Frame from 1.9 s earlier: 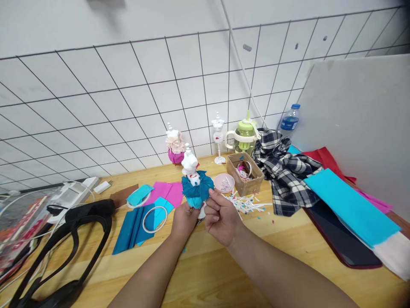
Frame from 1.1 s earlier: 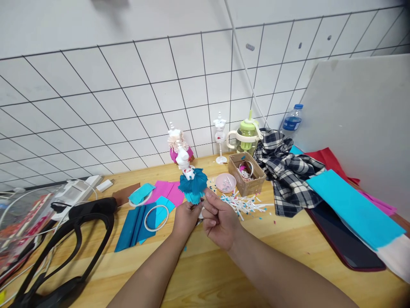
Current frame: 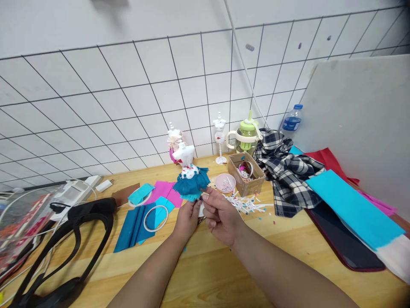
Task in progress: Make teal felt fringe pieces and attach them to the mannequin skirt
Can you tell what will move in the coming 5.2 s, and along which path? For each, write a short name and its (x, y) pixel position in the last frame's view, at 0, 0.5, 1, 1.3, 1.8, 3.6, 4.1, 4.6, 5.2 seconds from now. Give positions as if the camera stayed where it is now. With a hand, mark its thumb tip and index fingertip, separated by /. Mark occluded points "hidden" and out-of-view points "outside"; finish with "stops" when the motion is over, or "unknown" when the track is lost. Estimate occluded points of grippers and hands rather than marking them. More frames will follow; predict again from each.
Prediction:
small white mannequin with teal skirt: (191, 177) (196, 179) (196, 175) (197, 177) (197, 179) (204, 183) (204, 179) (189, 177) (192, 180)
right hand: (203, 196)/(203, 192) (207, 191)/(215, 198) (210, 187)/(212, 196) (208, 189)/(215, 197) (207, 192)/(215, 200) (200, 210)/(197, 204) (201, 208)/(194, 196) (208, 195)/(204, 190) (208, 195)/(208, 192)

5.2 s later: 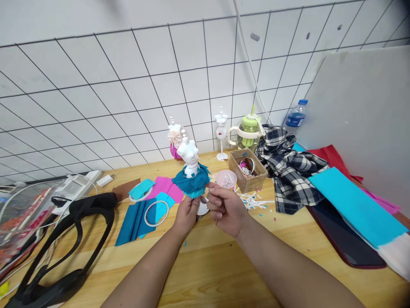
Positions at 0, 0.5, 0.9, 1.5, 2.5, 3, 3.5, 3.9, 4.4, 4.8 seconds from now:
small white mannequin with teal skirt: (192, 175) (196, 177) (198, 175) (184, 175) (194, 179) (193, 179) (186, 180) (183, 180) (187, 180) (183, 179)
left hand: (199, 198)/(203, 198) (201, 199)/(205, 200) (201, 200)/(204, 205) (198, 197)/(202, 201) (202, 201)/(205, 201) (202, 201)/(205, 202) (199, 199)/(203, 201) (197, 198)/(200, 199) (194, 196)/(197, 194) (189, 195)/(192, 195)
right hand: (209, 191)/(209, 187) (210, 184)/(218, 193) (208, 185)/(216, 192) (210, 191)/(208, 186) (214, 181)/(218, 195) (209, 187)/(215, 192) (209, 189)/(209, 186) (208, 193)/(206, 189) (218, 194)/(219, 191) (207, 230)/(196, 221)

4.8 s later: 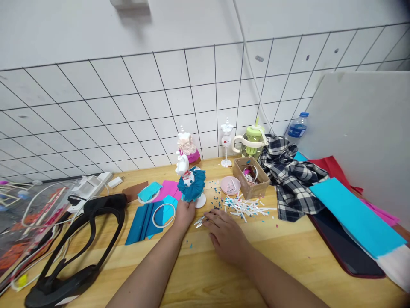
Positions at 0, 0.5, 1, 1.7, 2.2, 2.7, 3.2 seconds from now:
small white mannequin with teal skirt: (190, 182) (199, 176) (199, 177) (200, 177) stops
left hand: (195, 198)/(199, 198) (200, 192)/(204, 189) (199, 192)/(203, 193) (201, 194)/(203, 195) (199, 196)/(203, 196) (167, 224)/(167, 223) (163, 219)/(163, 219)
right hand: (212, 232)/(203, 223) (215, 230)/(209, 223) (217, 230)/(208, 223) (218, 230)/(209, 223) stops

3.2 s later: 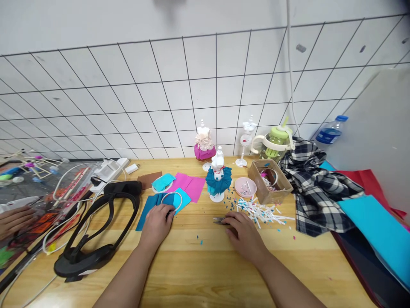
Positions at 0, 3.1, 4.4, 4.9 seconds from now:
red felt sheet: (370, 184) (269, 279) (183, 271) (182, 268)
left hand: (174, 211)/(175, 211) (180, 218)/(196, 221) (171, 259)/(184, 246) (179, 243)/(184, 227)
right hand: (230, 230)/(222, 223) (302, 290)/(294, 287) (231, 242)/(222, 234) (235, 227)/(231, 222)

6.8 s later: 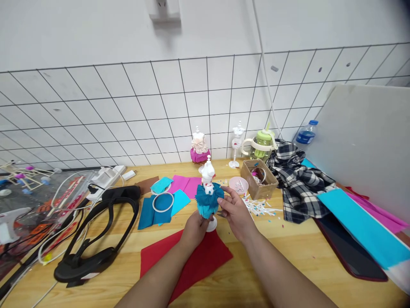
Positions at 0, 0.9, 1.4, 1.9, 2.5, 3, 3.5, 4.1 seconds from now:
small white mannequin with teal skirt: (208, 194) (209, 194) (209, 196) (199, 192) (207, 193) (206, 192) (207, 191) (210, 193)
left hand: (210, 216)/(212, 220) (210, 217)/(213, 221) (210, 217)/(212, 220) (210, 214)/(213, 216) (213, 216)/(216, 217) (215, 217)/(218, 226) (216, 219)/(218, 228) (216, 219)/(220, 223)
right hand: (217, 198)/(221, 189) (220, 194)/(220, 196) (222, 200)/(222, 195) (219, 204)/(218, 204) (216, 205)/(217, 202) (213, 209)/(216, 200) (219, 203)/(218, 196) (222, 205)/(220, 197)

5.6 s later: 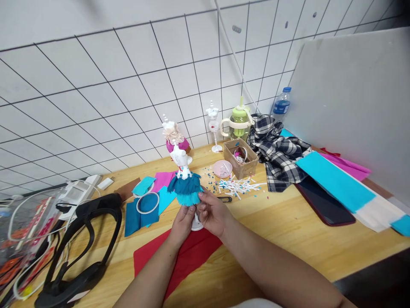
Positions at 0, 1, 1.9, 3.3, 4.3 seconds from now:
right hand: (197, 193)/(200, 189) (194, 198)/(203, 184) (198, 195)/(204, 185) (202, 195)/(204, 186) (194, 202)/(200, 189)

